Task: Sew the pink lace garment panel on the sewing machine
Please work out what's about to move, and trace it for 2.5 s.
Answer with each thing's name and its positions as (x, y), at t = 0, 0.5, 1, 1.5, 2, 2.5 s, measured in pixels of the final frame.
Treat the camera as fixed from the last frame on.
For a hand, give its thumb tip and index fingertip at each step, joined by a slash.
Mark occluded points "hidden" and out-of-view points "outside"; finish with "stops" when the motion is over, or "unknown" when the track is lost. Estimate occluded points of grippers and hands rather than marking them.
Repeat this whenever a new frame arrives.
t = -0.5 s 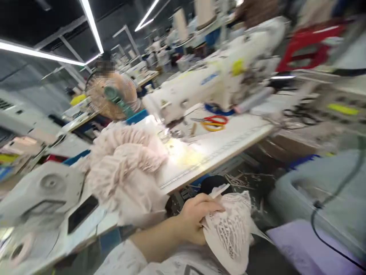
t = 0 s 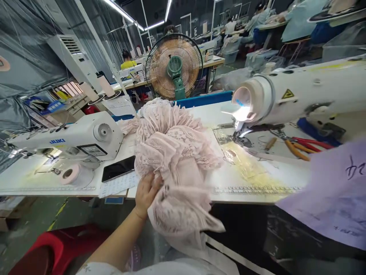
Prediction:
purple paper ticket marked 24: hidden hidden (283, 214) (266, 195) (266, 189) (272, 185)
small bundle of pink lace pieces: (182, 212) (189, 209) (185, 209) stops

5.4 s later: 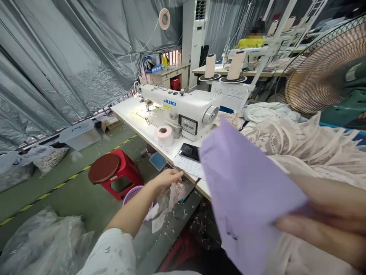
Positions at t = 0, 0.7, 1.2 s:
purple paper ticket marked 24: (246, 195) (180, 170) (185, 158)
black smartphone: (190, 152) (198, 151) (193, 136)
left hand: (182, 175)/(179, 179) (170, 181)/(169, 178) (193, 164)/(194, 162)
right hand: (255, 200)/(244, 195) (203, 157)/(203, 150) (208, 127)/(213, 138)

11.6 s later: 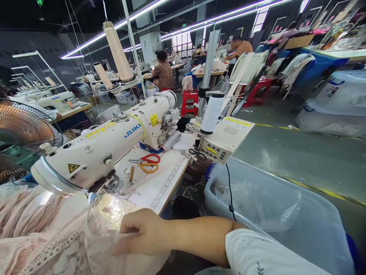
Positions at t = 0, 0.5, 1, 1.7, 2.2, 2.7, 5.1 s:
pink lace garment panel: (86, 248) (98, 257) outside outside outside hidden outside
right hand: (107, 268)/(126, 244) outside (158, 263)/(171, 253) (156, 240)/(153, 232) (155, 235)/(154, 240) (119, 237)/(108, 246) (196, 231)/(199, 237)

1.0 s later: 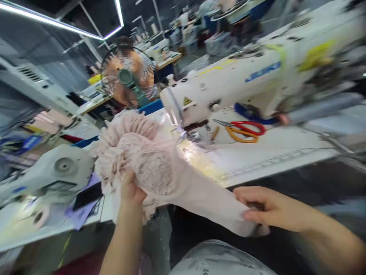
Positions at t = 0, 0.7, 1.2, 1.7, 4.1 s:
pink lace garment panel: (177, 180) (169, 173) (151, 183) (174, 263) (213, 218)
left hand: (131, 167)/(135, 163) (123, 165)/(127, 159) unknown
right hand: (236, 209)/(249, 212) (234, 193)/(229, 185) (236, 188)/(232, 192) (209, 168)/(198, 168) (279, 220)/(279, 227)

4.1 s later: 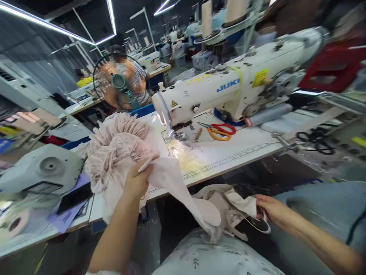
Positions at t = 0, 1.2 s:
pink lace garment panel: (197, 202) (191, 193)
left hand: (153, 167)/(154, 162) (165, 145)/(166, 143)
right hand: (249, 203)/(250, 209) (206, 200)/(200, 201)

